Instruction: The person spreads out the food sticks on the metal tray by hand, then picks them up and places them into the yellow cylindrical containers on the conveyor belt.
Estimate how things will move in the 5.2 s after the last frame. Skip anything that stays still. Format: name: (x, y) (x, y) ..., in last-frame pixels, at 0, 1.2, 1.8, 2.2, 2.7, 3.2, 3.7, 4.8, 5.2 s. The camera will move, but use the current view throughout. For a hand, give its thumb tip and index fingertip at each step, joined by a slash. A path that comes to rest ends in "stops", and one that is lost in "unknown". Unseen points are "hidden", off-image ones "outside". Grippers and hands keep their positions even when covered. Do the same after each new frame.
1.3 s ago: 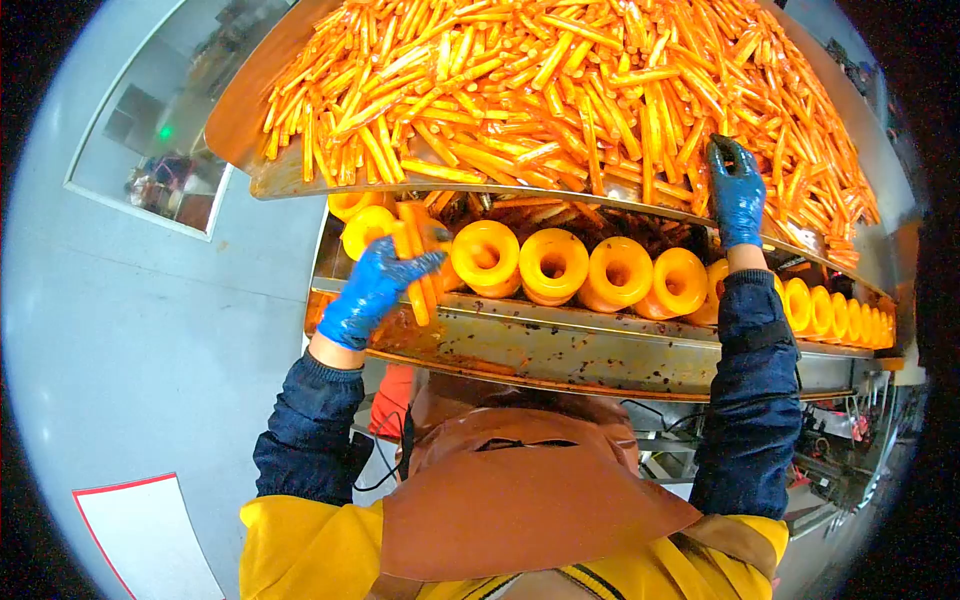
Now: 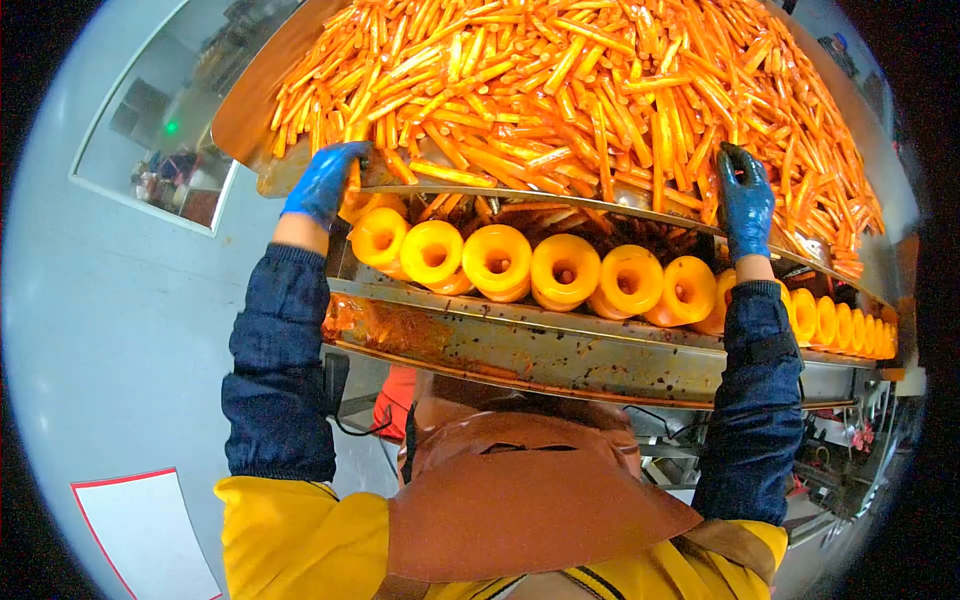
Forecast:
bunch of orange food sticks: hidden (361, 119) (355, 214) (336, 231) (378, 257) (369, 229) (331, 219) hidden hidden
bunch of orange food sticks: hidden hidden hidden hidden hidden hidden hidden (334, 172) (376, 232)
left hand: (365, 150)/(370, 153) (393, 127)/(366, 87) (350, 199)/(355, 178) (341, 219)/(340, 192) (390, 244)/(399, 222) (378, 206)/(375, 180) (333, 189)/(321, 167) (329, 160)/(341, 155) (382, 233)/(383, 212)

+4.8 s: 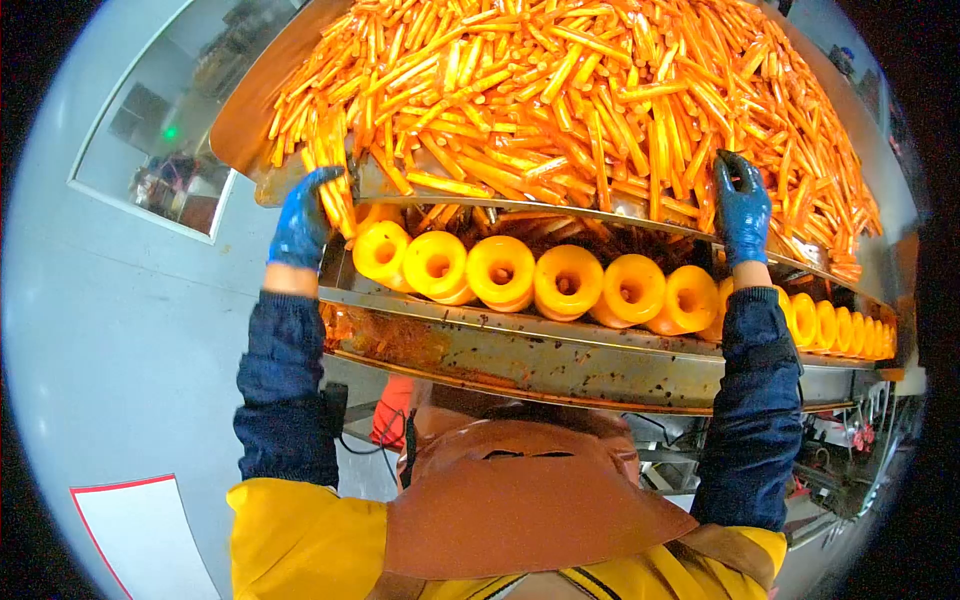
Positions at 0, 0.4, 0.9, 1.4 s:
bunch of orange food sticks: (331, 183) (373, 243) (380, 258) (351, 248)
left hand: (326, 171)/(338, 165) (379, 244)/(380, 223) (384, 243)/(381, 217) (353, 231)/(346, 206)

